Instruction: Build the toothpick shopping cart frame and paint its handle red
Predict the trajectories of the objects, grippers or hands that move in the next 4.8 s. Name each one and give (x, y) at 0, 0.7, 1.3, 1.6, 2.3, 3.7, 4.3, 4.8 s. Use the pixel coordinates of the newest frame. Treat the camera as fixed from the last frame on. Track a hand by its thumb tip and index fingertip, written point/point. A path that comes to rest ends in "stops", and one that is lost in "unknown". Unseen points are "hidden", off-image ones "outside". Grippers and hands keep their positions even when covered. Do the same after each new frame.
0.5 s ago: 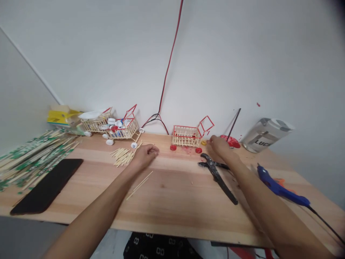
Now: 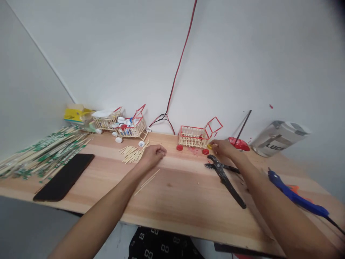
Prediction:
yellow bottle cap: (210, 146) (218, 147) (156, 163) (143, 149) (120, 121) stops
short wooden stick piece: hidden hidden (182, 163) (177, 170) (172, 163) hidden (110, 172) (110, 172)
left hand: (162, 154)/(166, 153) (167, 154)/(169, 153) (159, 151)/(160, 153) (117, 107)/(121, 111) (175, 166)/(171, 160) (108, 160)/(108, 163) (65, 150)/(69, 151) (53, 148)/(55, 152)
right hand: (215, 147)/(211, 145) (219, 152)/(217, 149) (181, 157)/(176, 154) (176, 164)/(173, 165) (176, 161)/(172, 157) (171, 171)/(174, 179) (173, 167)/(174, 180) (169, 173)/(172, 184)

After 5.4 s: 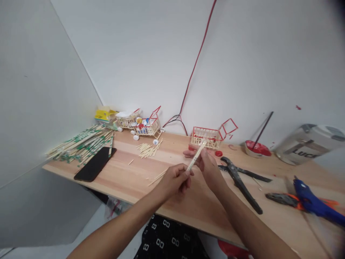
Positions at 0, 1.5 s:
pair of wooden chopsticks: (195, 158) (167, 154)
left hand: (192, 171)/(191, 175) (155, 132)/(158, 139)
right hand: (202, 148)/(190, 149) (179, 168)/(186, 185)

